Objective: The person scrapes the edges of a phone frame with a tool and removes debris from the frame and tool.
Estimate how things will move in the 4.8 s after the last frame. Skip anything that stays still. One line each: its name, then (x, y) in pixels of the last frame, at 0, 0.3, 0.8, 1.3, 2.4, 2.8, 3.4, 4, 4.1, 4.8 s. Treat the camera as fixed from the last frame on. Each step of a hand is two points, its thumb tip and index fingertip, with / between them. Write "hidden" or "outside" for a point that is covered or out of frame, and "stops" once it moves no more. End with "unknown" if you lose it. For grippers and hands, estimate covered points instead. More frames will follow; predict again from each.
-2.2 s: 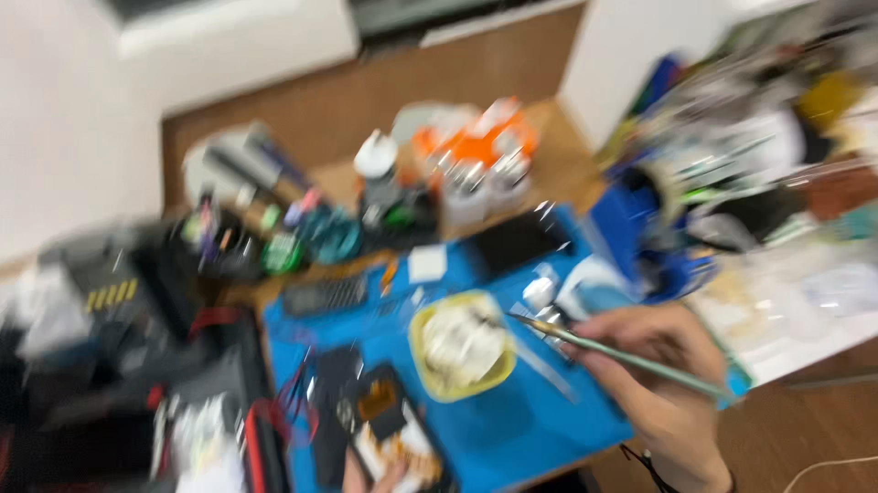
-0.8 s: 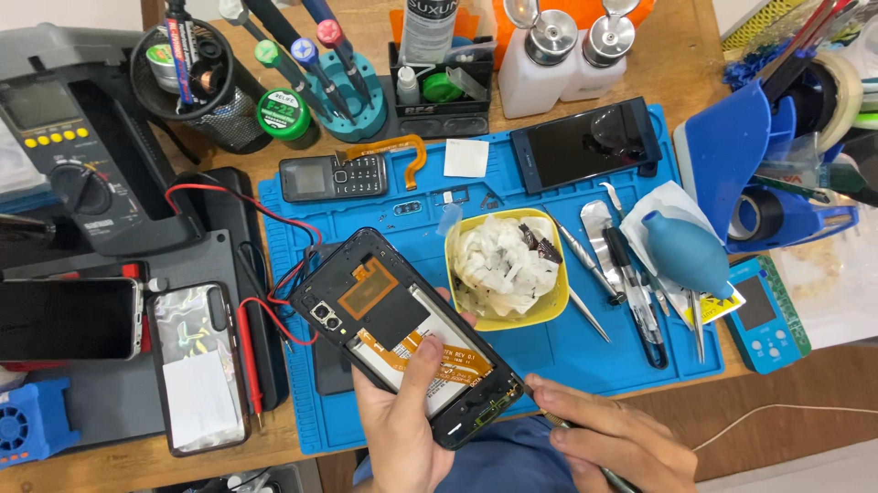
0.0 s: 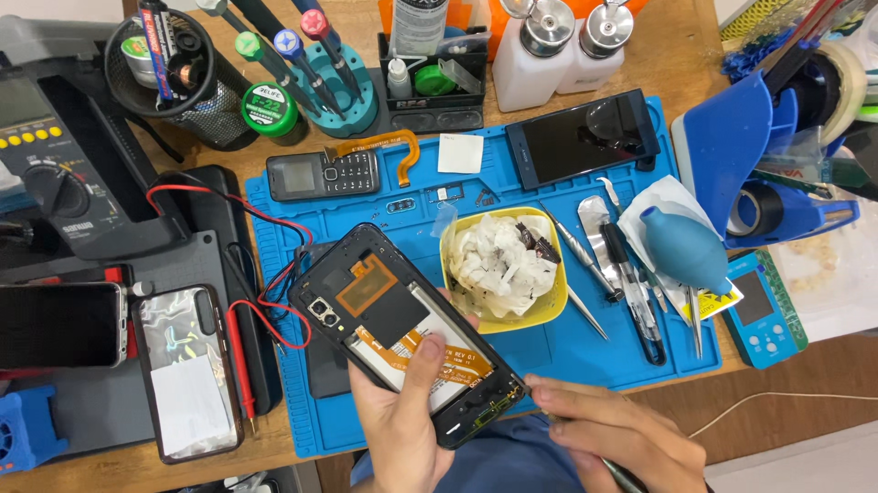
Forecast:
opened black smartphone frame with orange flex cables: (406, 337) (415, 337) (406, 330) (404, 333) (406, 320) (404, 312) (406, 321) (418, 318) (417, 315) (409, 313)
green metal-handled scraping knife: (604, 463) (609, 469) (596, 460) (590, 468) (614, 460) (623, 467) (606, 452) (598, 440) (602, 443) (602, 393)
left hand: (437, 338)/(392, 294) (443, 339)/(395, 294) (428, 334)/(385, 296) (427, 335)/(385, 295) (425, 318)/(385, 278) (424, 306)/(385, 265) (427, 318)/(378, 277) (444, 313)/(395, 276) (441, 312)/(393, 272) (436, 313)/(384, 267)
right hand: (569, 441)/(550, 434) (556, 439)/(541, 427) (541, 432)/(527, 408) (537, 439)/(517, 415) (558, 411)/(533, 377) (553, 404)/(529, 372) (546, 402)/(525, 374) (542, 398)/(530, 365) (546, 395)/(526, 367) (534, 368)/(532, 331)

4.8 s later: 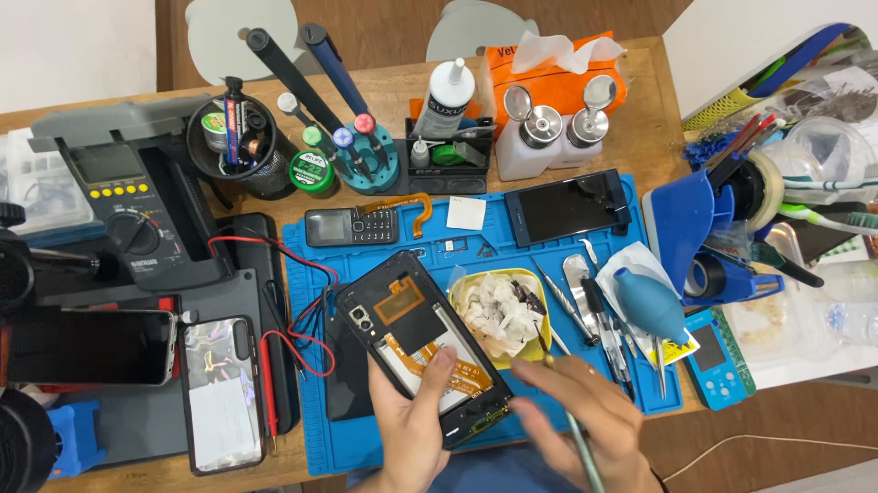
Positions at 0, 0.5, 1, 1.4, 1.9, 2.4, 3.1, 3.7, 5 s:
opened black smartphone frame with orange flex cables: (424, 351) (432, 346) (421, 340) (421, 335) (421, 336) (430, 338) (437, 340) (443, 345) (446, 335)
green metal-handled scraping knife: (573, 422) (572, 411) (589, 386) (562, 448) (556, 441) (575, 454) (572, 451) (594, 407) (577, 377)
left hand: (446, 352)/(403, 310) (457, 350)/(417, 309) (436, 338)/(406, 300) (438, 334)/(406, 300) (443, 336)/(402, 301) (453, 339)/(411, 300) (460, 341)/(420, 303) (470, 353)/(434, 311) (473, 339)/(434, 299)
right hand: (523, 400)/(522, 371) (521, 364)/(521, 371) (554, 367)/(552, 308) (536, 432)/(520, 389) (526, 429)/(523, 393) (536, 426)/(527, 396) (535, 424)/(530, 396) (517, 383)/(508, 365) (513, 347)/(518, 358)

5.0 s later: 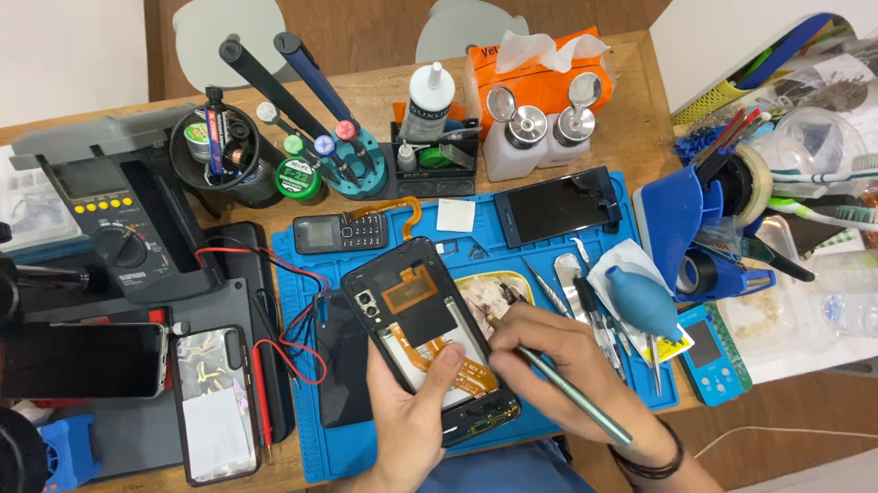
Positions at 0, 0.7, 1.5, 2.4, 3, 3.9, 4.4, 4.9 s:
opened black smartphone frame with orange flex cables: (429, 342) (429, 341) (442, 342) (442, 346) (443, 355) (443, 358) (451, 368) (446, 371)
green metal-handled scraping knife: (558, 382) (556, 378) (568, 375) (570, 371) stops
left hand: (455, 346)/(418, 305) (457, 346)/(423, 303) (468, 349)/(433, 303) (471, 357)/(436, 311) (469, 368)/(433, 320) (470, 367)/(438, 324) (479, 377)/(443, 328) (471, 381)/(437, 335)
right hand: (494, 353)/(500, 365) (495, 354)/(508, 365) (495, 331)/(526, 360) (494, 328)/(536, 363) (488, 352)/(514, 366) (488, 347)/(518, 365) (491, 328)/(527, 363) (489, 355)/(520, 371)

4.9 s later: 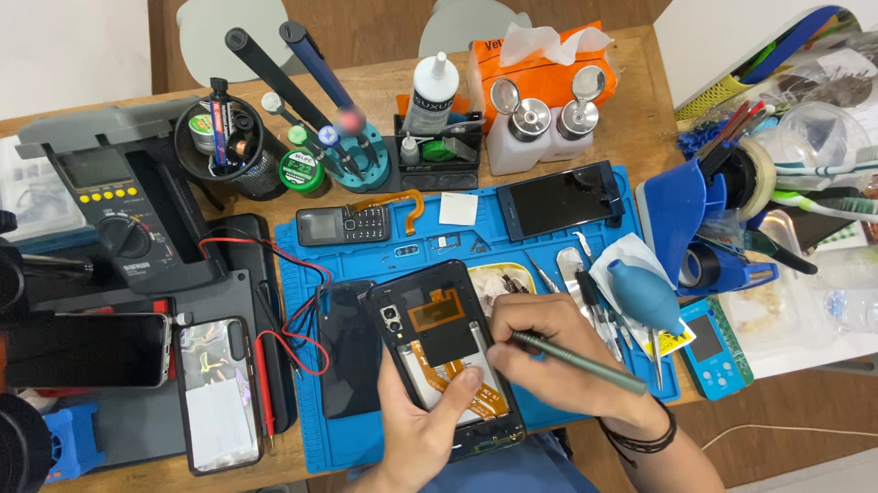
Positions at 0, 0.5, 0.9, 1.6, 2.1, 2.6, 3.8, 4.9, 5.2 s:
opened black smartphone frame with orange flex cables: (447, 360) (438, 361) (440, 356) (449, 362) (429, 359) (443, 356) (423, 342) (448, 361) (451, 371)
green metal-handled scraping knife: (567, 356) (566, 352) (545, 368) (581, 332) (557, 337) (557, 364) (534, 393) (557, 352) (557, 357)
left hand: (472, 370)/(439, 325) (466, 370)/(432, 325) (470, 366)/(436, 320) (474, 371)/(448, 325) (452, 367)/(425, 317) (468, 366)/(439, 321) (453, 355)/(391, 314) (479, 368)/(442, 315) (483, 378)/(442, 324)
right hand: (491, 344)/(521, 360) (491, 334)/(490, 341) (488, 321)/(486, 308) (531, 287)/(535, 301) (514, 311)/(521, 303) (488, 326)/(494, 344) (490, 341)/(494, 344) (492, 337)/(485, 316) (492, 328)/(492, 336)

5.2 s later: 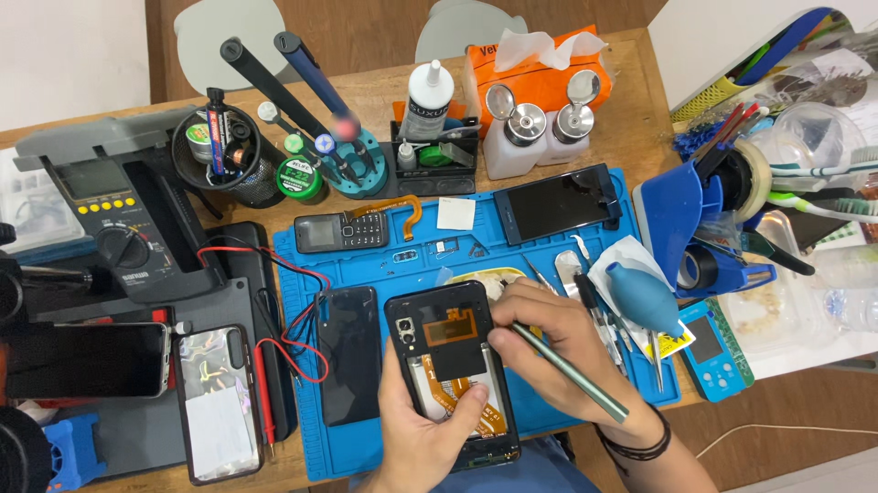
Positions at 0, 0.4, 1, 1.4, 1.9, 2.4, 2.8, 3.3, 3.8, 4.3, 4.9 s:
opened black smartphone frame with orange flex cables: (451, 375) (451, 377) (457, 384) (455, 383) (461, 384) (462, 389) (464, 392) (451, 392) (434, 390) (456, 397) (466, 399)
green metal-handled scraping knife: (557, 360) (555, 363) (568, 365) (563, 363) (578, 361) (581, 360) (586, 355) (570, 350) (560, 335) (574, 347) (594, 341)
left hand: (483, 382)/(442, 327) (484, 387)/(439, 330) (490, 395)/(449, 334) (486, 393)/(445, 332) (493, 397)/(452, 332) (492, 403)/(452, 338) (493, 402)/(451, 337) (479, 401)/(446, 340) (460, 401)/(420, 328) (483, 414)/(454, 344) (489, 415)/(468, 352)
right hand: (491, 332)/(491, 340) (493, 346)/(495, 350) (500, 339)/(517, 355) (493, 343)/(515, 355) (502, 316)/(536, 348) (504, 335)/(532, 356) (504, 313)/(542, 349) (502, 301)/(504, 305) (512, 310)/(500, 277) (507, 318)/(490, 310) (514, 321)/(506, 323)

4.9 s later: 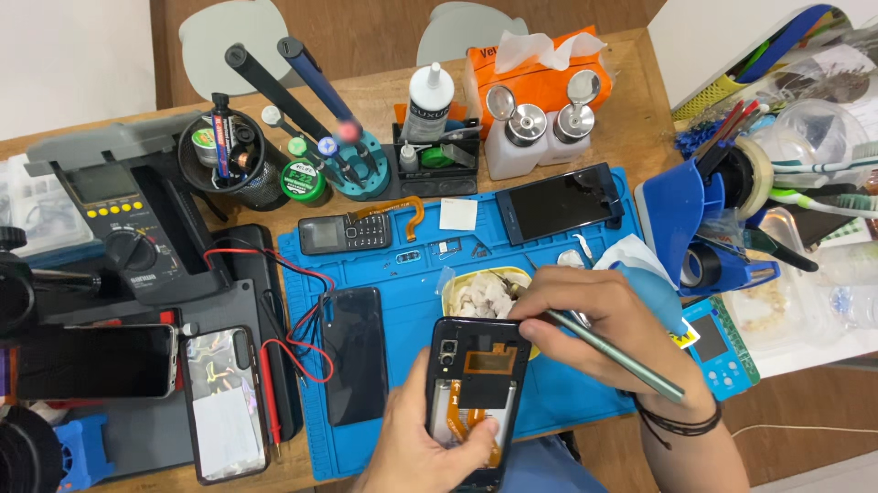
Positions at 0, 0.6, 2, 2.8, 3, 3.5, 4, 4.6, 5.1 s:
opened black smartphone frame with orange flex cables: (472, 401) (471, 399) (467, 400) (472, 397) (462, 395) (459, 390) (459, 392) (452, 388) (441, 385)
green metal-handled scraping knife: (598, 342) (576, 340) (575, 346) (553, 351) (568, 342) (560, 344) (577, 334) (542, 358) (610, 337)
left hand: (495, 417)/(474, 355) (491, 416)/(467, 350) (477, 421)/(463, 361) (485, 417)/(465, 351) (474, 412)/(458, 351) (476, 410)/(456, 344) (474, 407)/(456, 342) (465, 405)/(443, 337) (458, 399)/(432, 333)
right hand: (518, 323)/(510, 325) (492, 319)/(517, 331) (518, 333)/(483, 321) (480, 318)/(489, 322) (506, 324)/(477, 311) (498, 319)/(476, 306) (512, 314)/(480, 302) (492, 307)/(502, 298) (549, 288)/(560, 298)

